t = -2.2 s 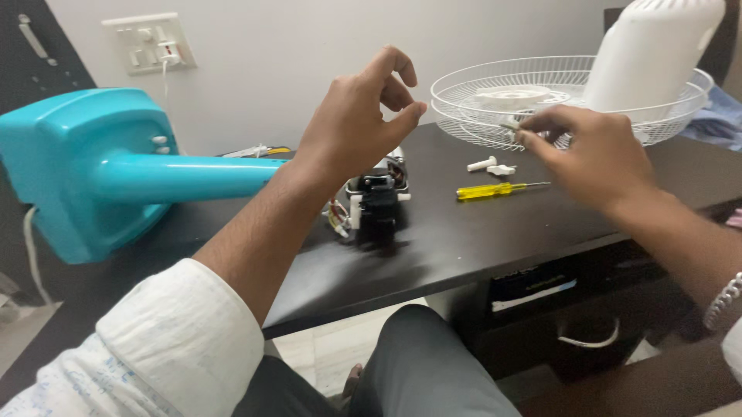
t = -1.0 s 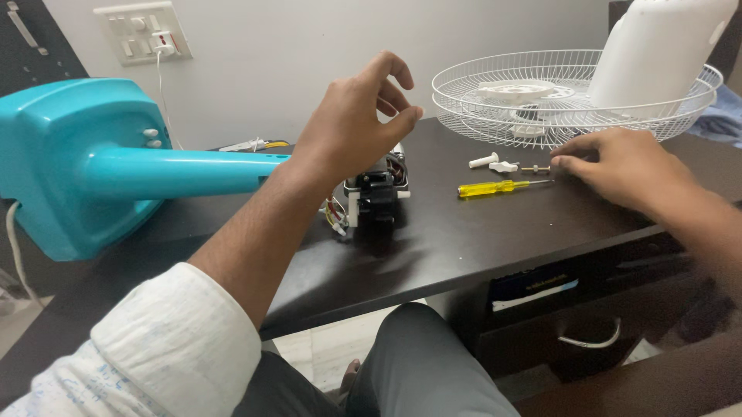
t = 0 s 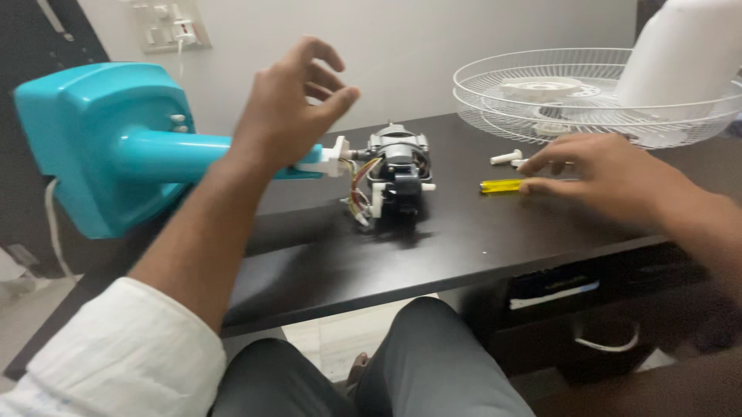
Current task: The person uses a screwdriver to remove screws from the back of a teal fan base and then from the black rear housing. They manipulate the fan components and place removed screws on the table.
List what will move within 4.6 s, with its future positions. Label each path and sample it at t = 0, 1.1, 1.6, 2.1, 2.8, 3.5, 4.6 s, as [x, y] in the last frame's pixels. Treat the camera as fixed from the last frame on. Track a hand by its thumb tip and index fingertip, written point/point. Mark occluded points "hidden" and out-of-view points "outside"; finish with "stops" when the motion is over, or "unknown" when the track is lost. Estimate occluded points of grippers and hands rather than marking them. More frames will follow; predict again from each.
yellow screwdriver: [512, 185] [438, 110] [352, 132] [358, 128] [361, 142] [407, 128] [352, 184]
teal fan base with black underside: [118, 148] [146, 149] [141, 147] [102, 141] [97, 140] [160, 167] [191, 193]
fan motor with black housing: [398, 176] [398, 176] [397, 182] [406, 175] [362, 166] [355, 144] [343, 152]
bundled white power cord: [58, 237] [58, 237] [58, 237] [58, 237] [58, 237] [58, 237] [33, 396]
left hand: [354, 94]/[335, 68] [165, 134]/[67, 83] [140, 123]/[67, 84] [92, 117]/[4, 75] [96, 112]/outside [184, 149]/[91, 109] [54, 386]/[59, 361]
right hand: [524, 190]/[527, 174] [401, 161]/[436, 132] [355, 192]/[367, 149] [369, 188]/[369, 143] [375, 171]/[335, 142] [404, 153]/[409, 142] [349, 250]/[353, 188]

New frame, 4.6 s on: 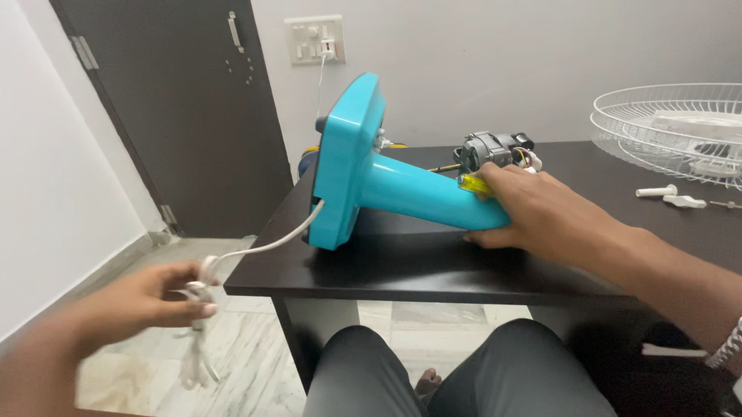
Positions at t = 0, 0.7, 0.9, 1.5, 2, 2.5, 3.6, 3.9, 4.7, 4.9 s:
yellow screwdriver: [477, 185] [559, 207] [589, 203] [589, 161] [615, 147] hidden hidden [568, 85] [586, 90] [591, 89]
teal fan base with black underside: [362, 169] [362, 154] [362, 154] [362, 154] [482, 181] [490, 176] [473, 147] [471, 141] [485, 144] [488, 145]
bundled white power cord: [199, 310] [521, 253] [603, 277] [657, 243] [672, 212] [636, 202] [606, 186] stops
black rubber foot with screw: hidden hidden hidden [337, 132] [395, 86] [387, 94] [377, 91] [372, 87] [388, 92] [388, 92]
left hand: [214, 307]/[215, 289] [526, 253]/[499, 197] [529, 255]/[548, 199] [332, 133]/[313, 53] [410, 160]/[399, 94] [425, 175]/[403, 106] [368, 156]/[357, 113] [370, 163]/[365, 126] [364, 103]/[382, 108] [392, 125]/[387, 113]
right hand: [468, 246]/[480, 189] [530, 244]/[509, 208] [563, 218]/[536, 213] [535, 198]/[586, 179] [579, 171]/[600, 196] [551, 167]/[551, 165] [551, 105]/[535, 128] [603, 88]/[532, 100] [570, 98]/[566, 110] [576, 96]/[583, 104]

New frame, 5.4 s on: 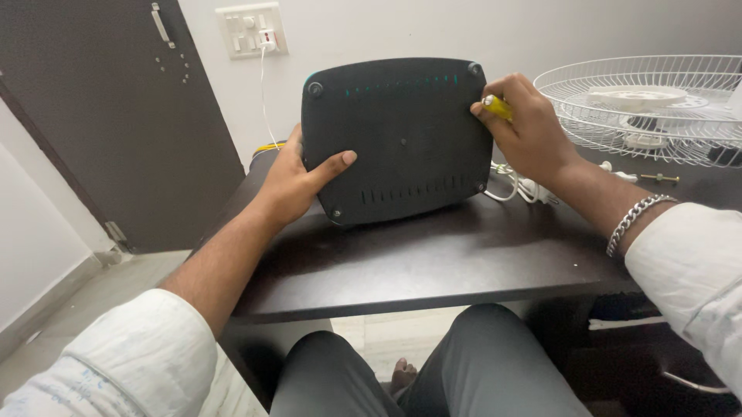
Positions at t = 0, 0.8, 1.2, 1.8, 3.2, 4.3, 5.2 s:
yellow screwdriver: [499, 108] [491, 49] [383, 155] [386, 166] [403, 145] [393, 100] [376, 96]
teal fan base with black underside: [400, 140] [405, 135] [413, 138] [413, 133] [420, 134] [415, 139] [415, 138]
black rubber foot with screw: [314, 89] [320, 80] [329, 89] [330, 85] [343, 83] stops
left hand: [351, 157]/[334, 123] [340, 107]/[352, 84] [347, 113]/[354, 91] [336, 105]/[347, 90] [331, 104]/[327, 70] [347, 99]/[341, 72] [343, 97]/[341, 75]
right hand: [476, 107]/[490, 99] [437, 43]/[450, 60] [353, 159]/[360, 137] [363, 171]/[361, 154] [386, 151]/[399, 137] [376, 91]/[387, 84] [362, 100]/[354, 80]

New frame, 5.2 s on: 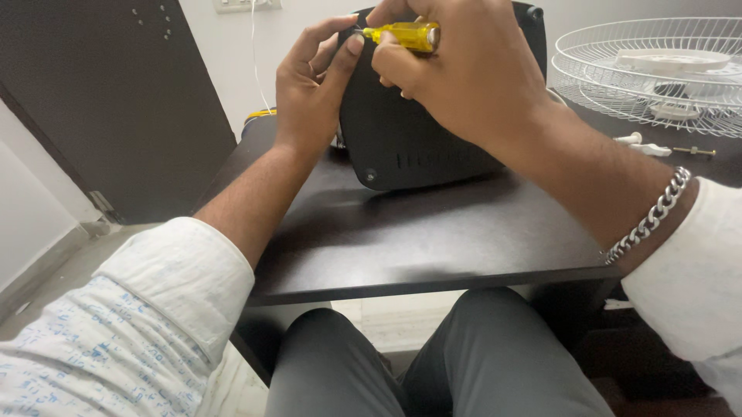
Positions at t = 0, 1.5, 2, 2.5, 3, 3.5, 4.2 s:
yellow screwdriver: [402, 37] [392, 11] [390, 18] [365, 24] [359, 44] [355, 32] [349, 17]
left hand: [357, 47]/[354, 20] [357, 45]/[359, 30] [358, 41]/[356, 32] [348, 42]/[352, 28] [340, 49]/[344, 35] [339, 50]/[339, 44] [343, 47]/[344, 45]
right hand: [385, 41]/[376, 17] [362, 35]/outside [364, 23]/[383, 12] [351, 39]/[355, 7] [338, 62]/[339, 19] [343, 34]/outside [336, 22]/outside

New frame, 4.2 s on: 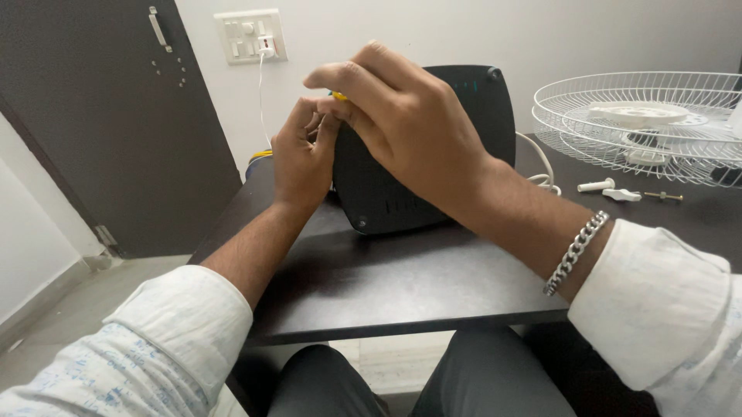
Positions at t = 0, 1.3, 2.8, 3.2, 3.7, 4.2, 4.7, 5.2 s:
right hand: [328, 99]/[314, 78] [333, 121]/[311, 108] [345, 113]/[322, 91] [346, 97]/[329, 63] [350, 103]/[329, 67] [347, 89]/[331, 63] [347, 97]/[324, 74] [342, 91]/[324, 66]

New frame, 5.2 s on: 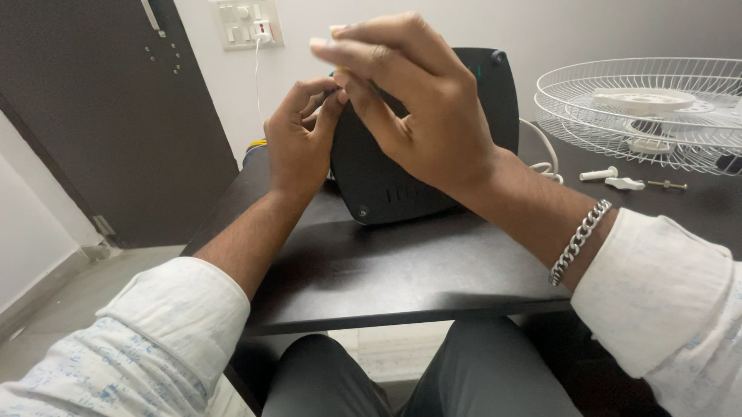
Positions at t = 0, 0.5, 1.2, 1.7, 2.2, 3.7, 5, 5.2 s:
yellow screwdriver: [341, 74] [345, 71] [350, 66] [394, 58] [392, 71] [321, 215] [344, 240] [385, 201]
black rubber foot with screw: hidden [337, 86] [339, 85] [340, 84] [343, 82] [272, 205] [283, 225] [283, 225]
left hand: [342, 93]/[339, 85] [343, 97]/[333, 63] [345, 92]/[332, 76] [356, 94]/[336, 77] [346, 91]/[339, 74] [269, 215]/[272, 208] [268, 210]/[266, 188] [262, 191]/[255, 169]
right hand: [335, 74]/[314, 46] [342, 83]/[327, 53] [353, 88]/[345, 40] [362, 61]/[365, 49] [353, 85]/[355, 78] [290, 239]/[310, 216] [332, 252]/[328, 225] [371, 212]/[371, 191]

